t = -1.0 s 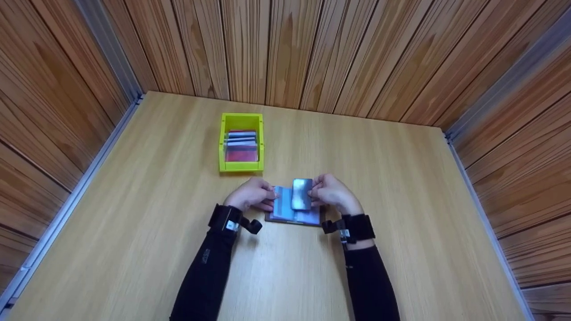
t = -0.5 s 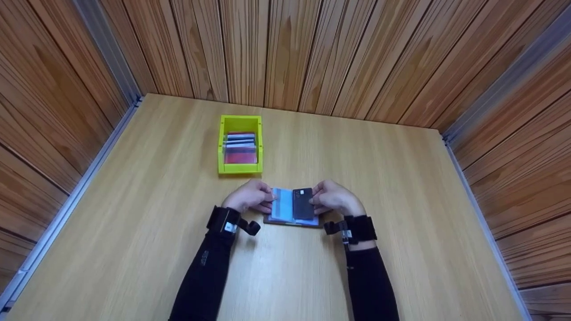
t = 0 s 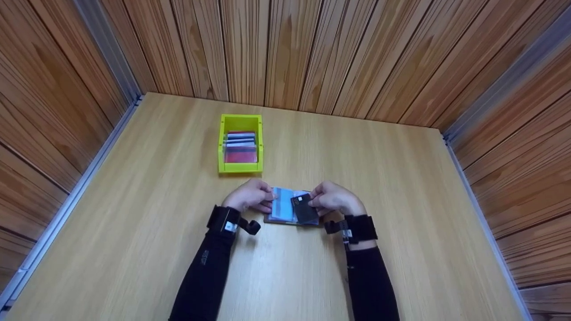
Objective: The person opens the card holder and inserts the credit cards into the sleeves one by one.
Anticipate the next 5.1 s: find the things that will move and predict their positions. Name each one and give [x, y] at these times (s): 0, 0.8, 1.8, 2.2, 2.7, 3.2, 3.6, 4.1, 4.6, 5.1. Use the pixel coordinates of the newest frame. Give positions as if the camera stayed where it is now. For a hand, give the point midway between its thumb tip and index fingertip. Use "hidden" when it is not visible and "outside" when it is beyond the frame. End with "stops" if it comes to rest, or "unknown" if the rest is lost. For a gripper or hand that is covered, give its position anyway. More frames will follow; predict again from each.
black credit card: [304, 209] [296, 205] [284, 205] [283, 205] [282, 204] [277, 202] [278, 202] hidden hidden hidden
left hand: [279, 199] [280, 199] [283, 201] [280, 199] [275, 198] [271, 199] [279, 195] [301, 196] [296, 204] [296, 205]
right hand: [314, 203] [308, 199] [298, 201] [311, 194] [325, 205] [323, 202] [319, 202] [319, 201] [316, 203] [311, 209]

